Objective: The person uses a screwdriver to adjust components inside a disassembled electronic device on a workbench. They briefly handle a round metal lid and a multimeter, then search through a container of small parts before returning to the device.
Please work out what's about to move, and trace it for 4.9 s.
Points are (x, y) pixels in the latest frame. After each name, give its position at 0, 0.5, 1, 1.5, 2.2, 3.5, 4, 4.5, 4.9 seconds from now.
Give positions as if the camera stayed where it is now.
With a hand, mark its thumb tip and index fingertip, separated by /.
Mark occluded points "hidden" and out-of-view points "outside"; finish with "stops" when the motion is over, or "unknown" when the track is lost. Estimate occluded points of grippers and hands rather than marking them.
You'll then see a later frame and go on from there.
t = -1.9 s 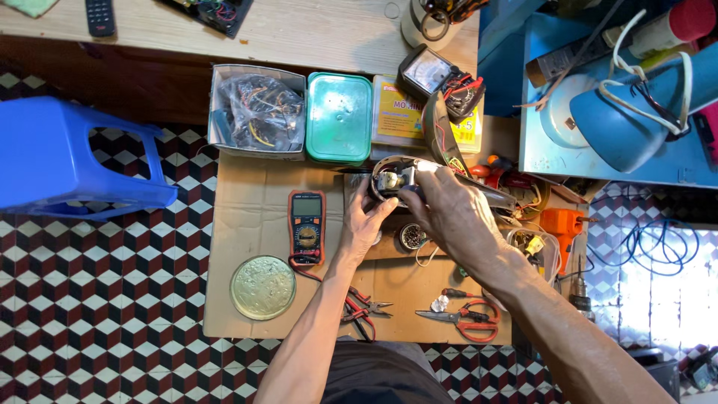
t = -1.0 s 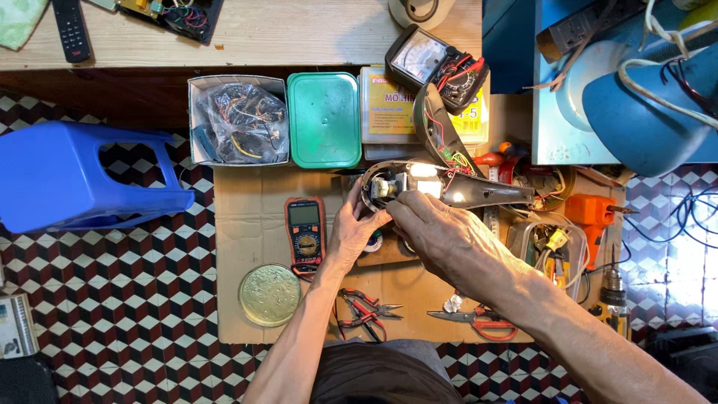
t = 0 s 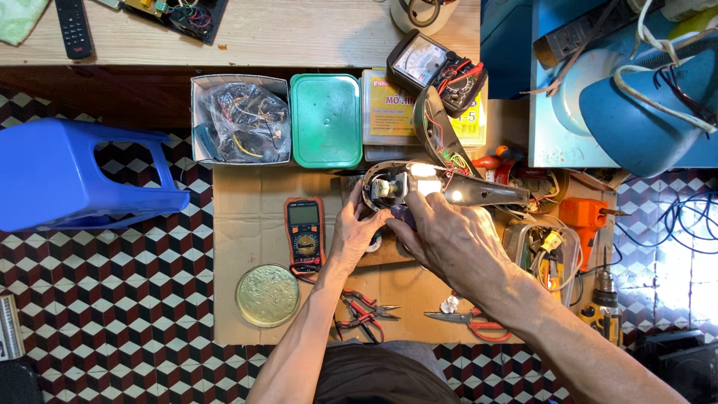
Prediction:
purple-handled screwdriver: (403, 212) (438, 211) (434, 219) (429, 212) (424, 202) (435, 208) (426, 207) (421, 208) (419, 211)
left hand: (389, 210)/(367, 178) (412, 209)/(387, 179) (413, 214)/(384, 183) (409, 212)/(383, 179) (405, 206)/(378, 176) (395, 218)/(368, 181) (386, 222)/(360, 184) (379, 221)/(356, 183) (379, 225)/(355, 187)
right hand: (396, 229)/(417, 203) (424, 228)/(454, 209) (436, 242)/(435, 214) (423, 225)/(441, 208) (414, 219)/(435, 202) (429, 216)/(443, 195) (423, 209)/(436, 194) (423, 209)/(435, 195) (420, 212)/(432, 198)

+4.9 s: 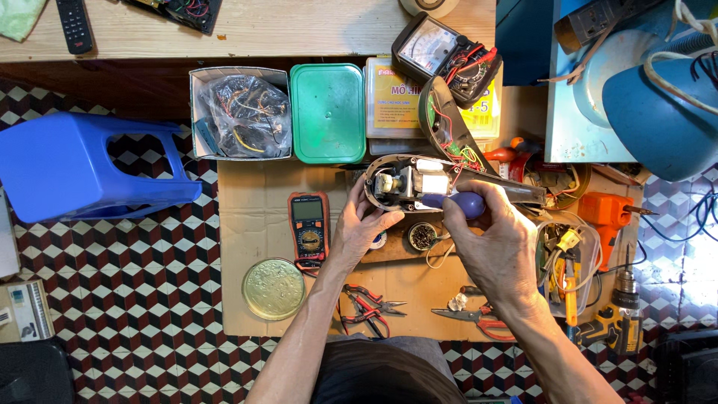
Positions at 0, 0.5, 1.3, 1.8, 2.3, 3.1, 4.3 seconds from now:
purple-handled screwdriver: (447, 202) (446, 205) (405, 216) (404, 216) (402, 218) (389, 225) (416, 237)
left hand: (397, 216)/(370, 172) (396, 217)/(369, 173) (395, 221)/(367, 178) (392, 227)/(365, 183) (390, 226)/(365, 182) (381, 227)/(360, 185) (387, 235)/(359, 190)
right hand: (448, 203)/(462, 187) (450, 203)/(461, 190) (422, 253)/(404, 222) (411, 235)/(415, 211) (397, 233)/(426, 220) (381, 238)/(400, 217) (414, 241)/(423, 231)

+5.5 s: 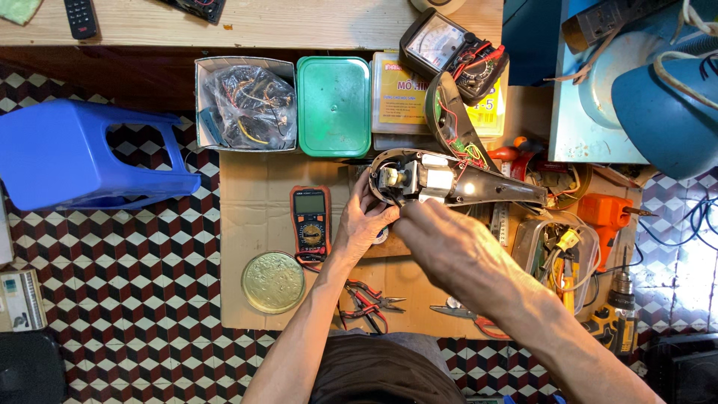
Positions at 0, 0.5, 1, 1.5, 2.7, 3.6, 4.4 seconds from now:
purple-handled screwdriver: (408, 203) (405, 207) (413, 209) (427, 212) (429, 237) (420, 229) (421, 239)
left hand: (399, 209)/(372, 166) (395, 214)/(368, 171) (394, 214)/(367, 171) (394, 213)/(367, 171) (395, 225)/(367, 182) stops
right hand: (421, 237)/(403, 225) (415, 227)/(416, 214) (419, 228)/(420, 212) (426, 224)/(432, 209) (405, 233)/(421, 222) (396, 228)/(415, 213) (414, 233)/(432, 225)

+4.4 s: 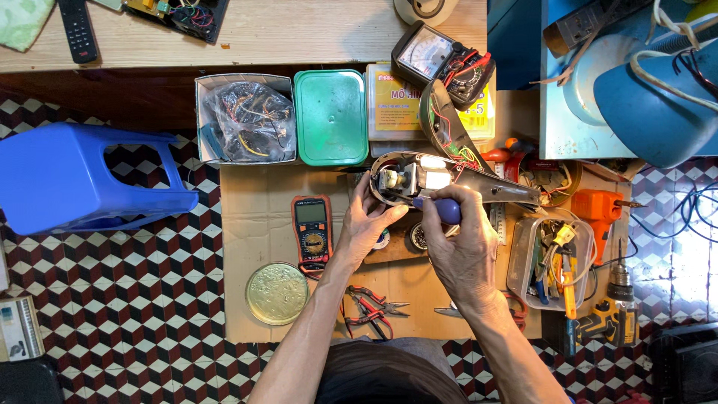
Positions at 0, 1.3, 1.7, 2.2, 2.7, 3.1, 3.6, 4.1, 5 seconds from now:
purple-handled screwdriver: (433, 208) (405, 209) hidden hidden hidden (376, 209) (385, 219) (406, 231) (445, 337)
left hand: (401, 209)/(370, 172) (398, 212)/(369, 173) (392, 215)/(364, 174) (389, 217)/(360, 176) (387, 217)/(358, 176) (385, 218)/(356, 176) (387, 223)/(354, 182) (391, 225)/(358, 185) (331, 308)/(356, 287)
right hand: (425, 203)/(443, 192) (398, 218)/(404, 201) (394, 234)/(385, 204) (374, 230)/(360, 203) (372, 230)/(359, 201) (372, 221)/(375, 193) (382, 224)/(389, 213) (409, 240)/(413, 211) (494, 349)/(491, 345)

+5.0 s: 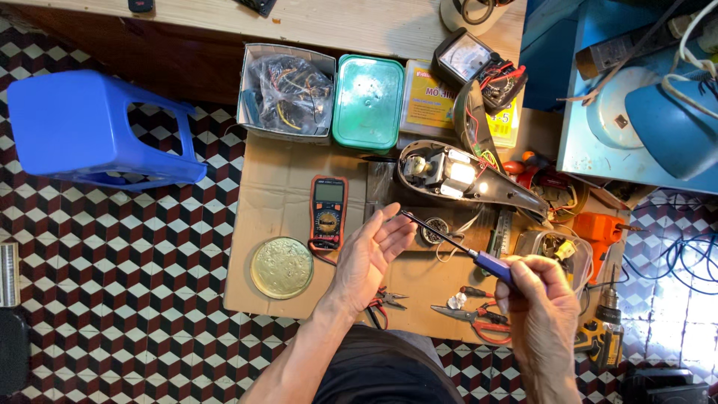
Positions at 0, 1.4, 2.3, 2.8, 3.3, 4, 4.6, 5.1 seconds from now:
purple-handled screwdriver: (476, 256) (449, 303) (491, 323) (510, 351) (511, 378) outside outside outside
round gold metal lid: (282, 267) (282, 267) (282, 267) (282, 267) (282, 267) (282, 267) (315, 286) (321, 284)
left hand: (377, 213)/(397, 206) (383, 286)/(372, 253) (371, 275)/(364, 254) (398, 304)/(421, 294) (402, 332)/(412, 321) (317, 310)/(312, 302) (280, 336)/(270, 340) (285, 343)/(276, 346)
right hand: (522, 266)/(519, 263) (439, 301)/(453, 293) (494, 326)/(506, 318) (567, 377)/(575, 367) outside/(571, 399) outside outside outside

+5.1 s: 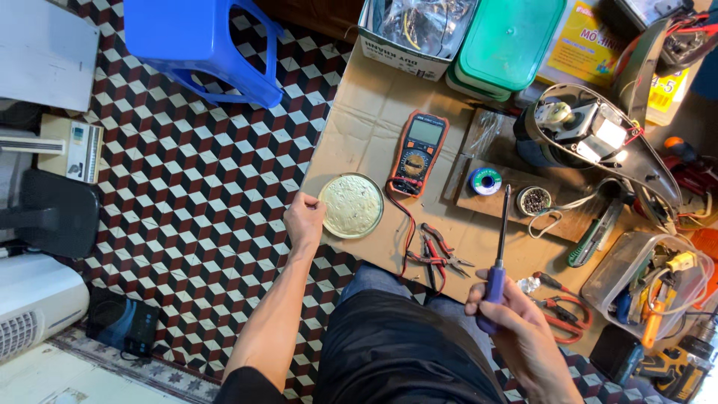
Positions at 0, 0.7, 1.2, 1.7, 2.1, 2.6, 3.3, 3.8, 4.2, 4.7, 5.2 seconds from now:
purple-handled screwdriver: (497, 267) (610, 287) outside outside outside outside outside outside outside outside outside
round gold metal lid: (351, 205) (669, 283) outside outside outside outside outside outside outside outside outside
left hand: (323, 200)/(316, 200) (526, 208)/(515, 203) (705, 191)/(709, 180) outside outside outside outside outside outside outside outside
right hand: (488, 308)/(480, 279) (590, 278)/(591, 263) outside/(715, 248) outside outside outside outside outside outside outside outside

